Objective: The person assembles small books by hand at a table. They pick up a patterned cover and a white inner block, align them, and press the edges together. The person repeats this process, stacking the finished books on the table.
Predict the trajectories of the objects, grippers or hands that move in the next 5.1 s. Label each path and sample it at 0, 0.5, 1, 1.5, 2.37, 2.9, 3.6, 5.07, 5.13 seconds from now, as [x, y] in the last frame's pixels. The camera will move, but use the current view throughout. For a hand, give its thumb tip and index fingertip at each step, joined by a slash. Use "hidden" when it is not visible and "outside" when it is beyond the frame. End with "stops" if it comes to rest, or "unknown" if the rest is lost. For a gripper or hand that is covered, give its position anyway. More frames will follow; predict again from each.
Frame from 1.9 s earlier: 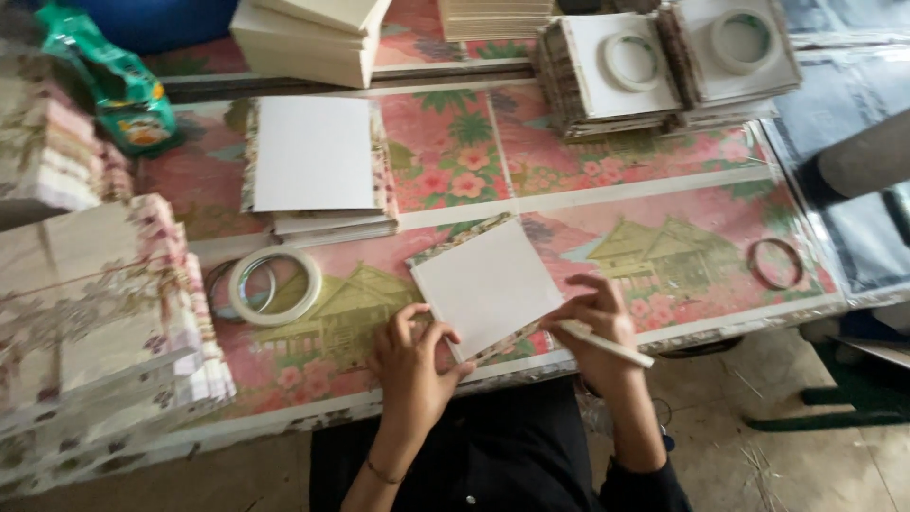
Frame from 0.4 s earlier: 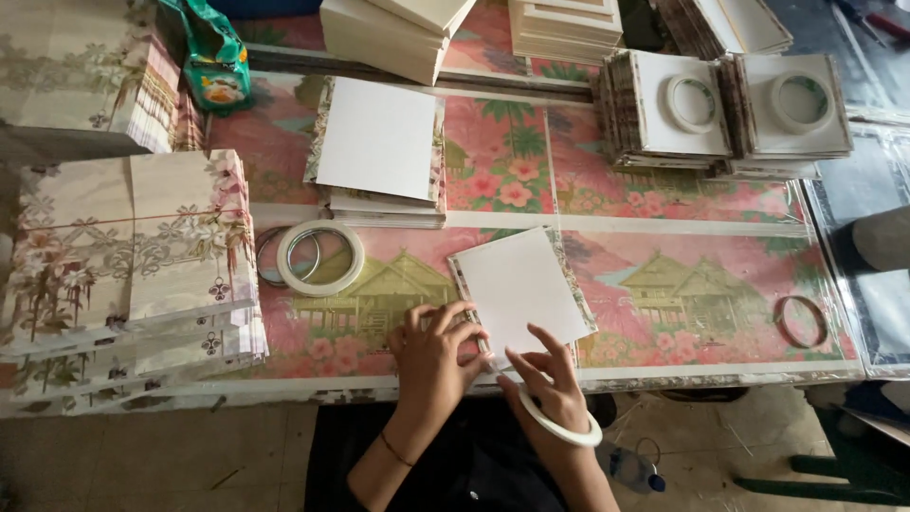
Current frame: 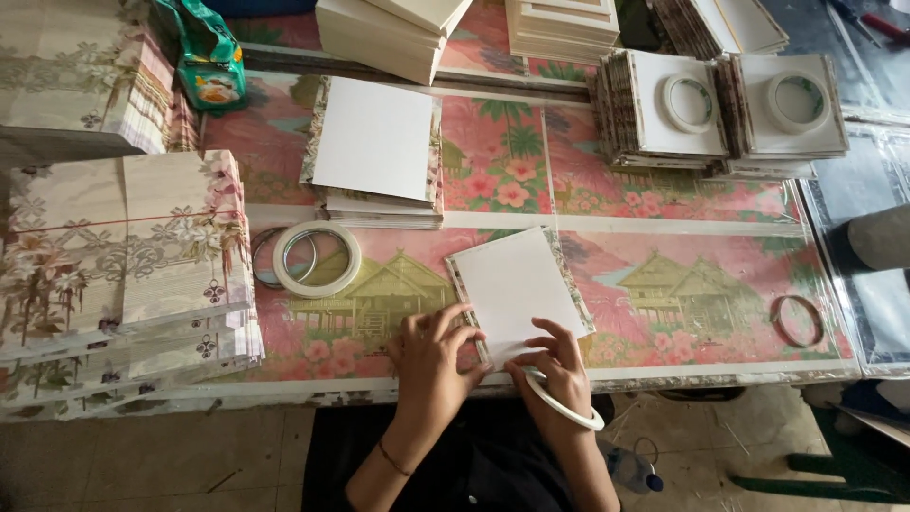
white card with floral edges: [518, 296] [512, 295] [515, 296] [518, 296] [512, 290] [510, 291] [510, 290] [491, 268] [497, 266]
thin white tape roll: [563, 401] [594, 376] [641, 348] [574, 395] [560, 397] [563, 379] [632, 352] hidden hidden
left hand: [486, 370]/[481, 344] [489, 373]/[478, 349] [490, 372]/[478, 349] [467, 327]/[448, 293] [477, 359]/[472, 321] [482, 363]/[465, 335] [483, 362]/[464, 340] [489, 290]/[502, 285] unknown
right hand: [510, 364]/[515, 364] [538, 354]/[540, 350] [591, 326]/[593, 323] [530, 375]/[530, 374] [507, 362]/[508, 359] [505, 355]/[515, 349] [585, 328]/[590, 328] unknown

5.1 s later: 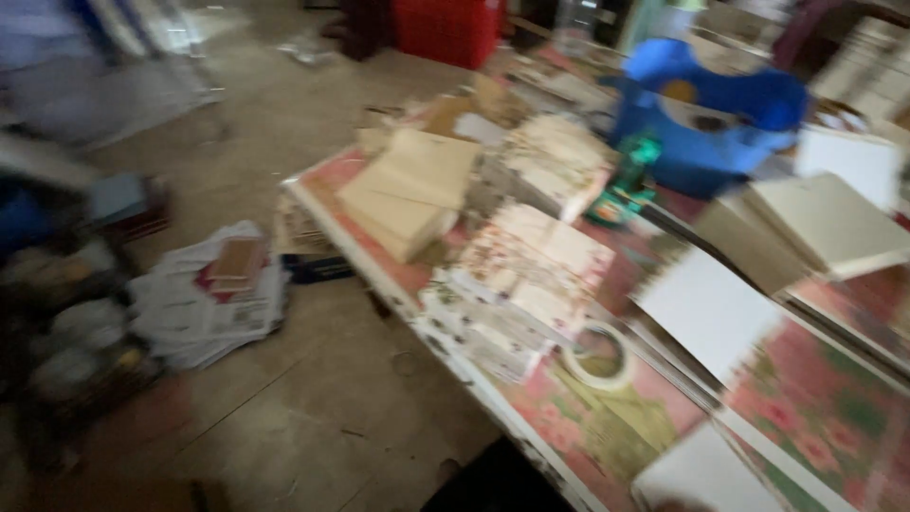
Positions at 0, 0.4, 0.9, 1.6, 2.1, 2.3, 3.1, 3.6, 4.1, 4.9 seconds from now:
white card with floral edges: [739, 495] outside outside [891, 404] stops
white card with floral edges: [707, 313] [707, 313] [707, 313] [707, 313] [732, 371] [732, 477] [724, 509] [724, 509] [717, 508] outside

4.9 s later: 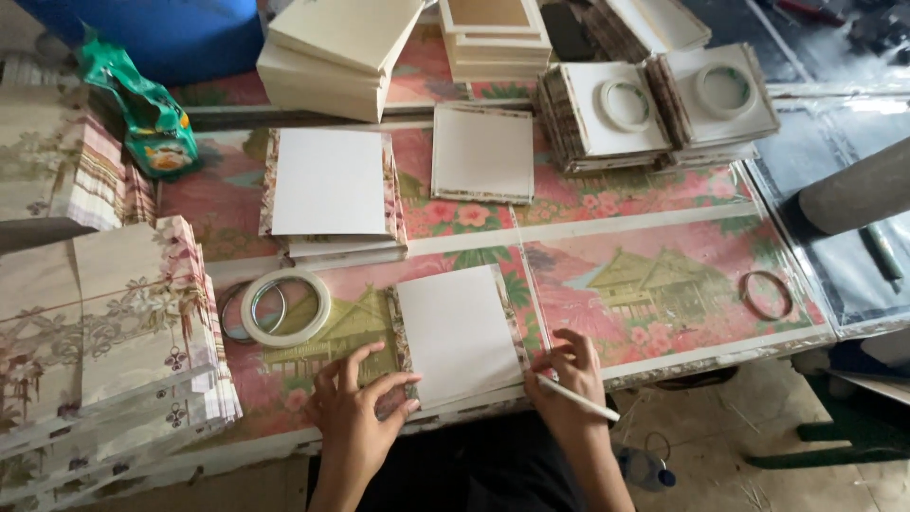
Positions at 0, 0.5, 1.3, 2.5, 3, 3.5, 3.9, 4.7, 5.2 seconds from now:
white card with floral edges: [459, 336] [472, 324] [460, 324] [468, 324] [483, 320] [473, 322] [473, 323] [477, 323] [482, 315]
thin white tape roll: [577, 398] [517, 438] [522, 416] [582, 371] [514, 421] [536, 443] [533, 411] [618, 361] [590, 387]
left hand: [413, 403]/[415, 378] [463, 391]/[453, 375] [447, 404]/[438, 376] [441, 397]/[430, 371] [462, 389]/[457, 382] [452, 393]/[442, 371] [447, 400]/[443, 374] [453, 399]/[443, 380] [426, 370]/[425, 356]
right hand: [532, 375]/[536, 369] [468, 417]/[475, 403] [467, 392]/[471, 392] [539, 349]/[541, 346] [467, 398]/[469, 395] [478, 410]/[472, 398] [478, 386]/[483, 383] [562, 343]/[567, 344] [543, 368]/[546, 365]

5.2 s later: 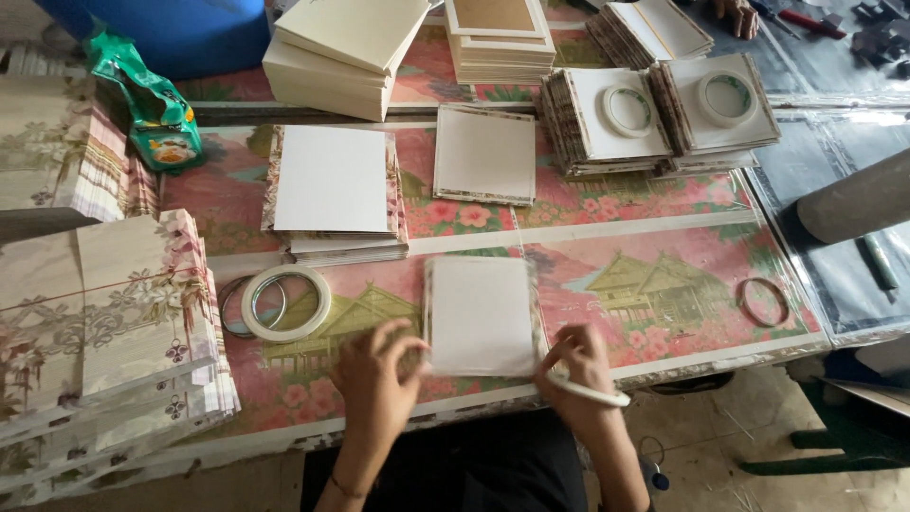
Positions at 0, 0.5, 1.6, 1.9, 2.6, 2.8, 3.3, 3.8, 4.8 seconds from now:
white card with floral edges: [482, 316] [479, 314] [477, 316] [478, 319] [475, 308] [471, 305] [470, 305] [470, 307] [501, 154]
thin white tape roll: [586, 390] [509, 427] [537, 402] [616, 358] [584, 378] [575, 386] [590, 395] [601, 442] [607, 239]
left hand: [424, 369]/[424, 355] [454, 378]/[452, 369] [455, 396]/[444, 367] [456, 397]/[442, 370] [424, 367]/[411, 344] [438, 360]/[424, 326] [512, 363]/[502, 326] [518, 366]/[501, 324] [401, 395]/[392, 365]
right hand: [540, 370]/[543, 367] [459, 400]/[463, 389] [481, 382]/[485, 374] [558, 343]/[563, 341] [542, 353]/[544, 347] [530, 362]/[534, 362] [542, 364]/[540, 359] [552, 391]/[552, 391] [571, 200]/[600, 182]

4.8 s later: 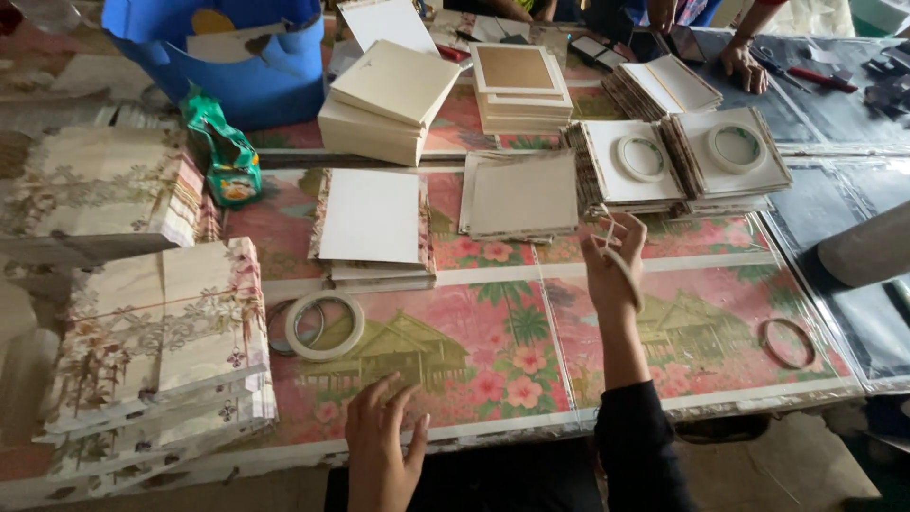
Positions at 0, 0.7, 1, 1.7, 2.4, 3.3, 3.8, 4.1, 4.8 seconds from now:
white card with floral edges: [370, 216] [380, 222] [394, 236] [472, 357] [491, 366] [498, 357] stops
thin white tape roll: [620, 273] [569, 307] [569, 306] [566, 309] [574, 314] stops
left hand: [424, 414]/[416, 385] [380, 281]/[384, 240] [388, 277]/[400, 261] [469, 407]/[478, 378] [447, 421]/[441, 382] [452, 401]/[454, 382] stops
right hand: [584, 236]/[612, 221] [528, 285]/[538, 264] [527, 285]/[537, 265] [533, 288]/[534, 271] [537, 288]/[535, 281] stops

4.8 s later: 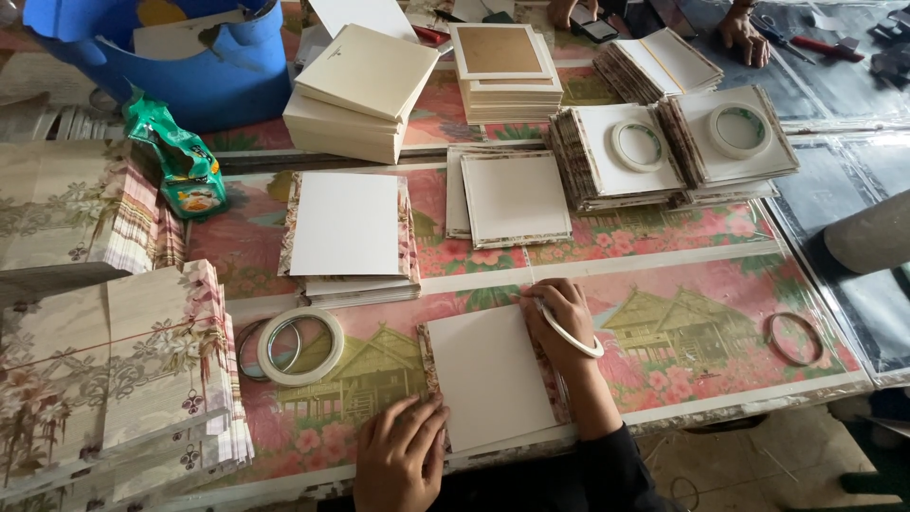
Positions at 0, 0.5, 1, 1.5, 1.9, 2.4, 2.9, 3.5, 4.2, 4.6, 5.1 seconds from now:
white card with floral edges: [491, 377] [490, 378] [493, 379] [481, 372] [487, 370] [485, 368] [486, 370] [497, 369] [486, 358] stops
thin white tape roll: [570, 329] [569, 328] [570, 329] [557, 457] [523, 472] [537, 476] [620, 432] [558, 483] [555, 468] [550, 448] [620, 383]
left hand: [439, 430]/[447, 408] [438, 430]/[447, 408] [440, 430]/[448, 409] [444, 433]/[441, 421] [441, 437]/[442, 426] [449, 444]/[442, 425] [447, 445]/[441, 428] [472, 428]/[459, 403] [469, 443]/[461, 419] [481, 440]/[460, 417] [477, 443]/[460, 423]
right hand: [526, 301]/[524, 294] [526, 302]/[524, 295] [525, 302]/[526, 296] [493, 416]/[494, 415] [463, 447]/[468, 447] [477, 437]/[477, 432] [560, 410]/[567, 408] [508, 455]/[509, 450] [496, 433]/[500, 429] [491, 430]/[498, 426] [564, 374]/[569, 371]

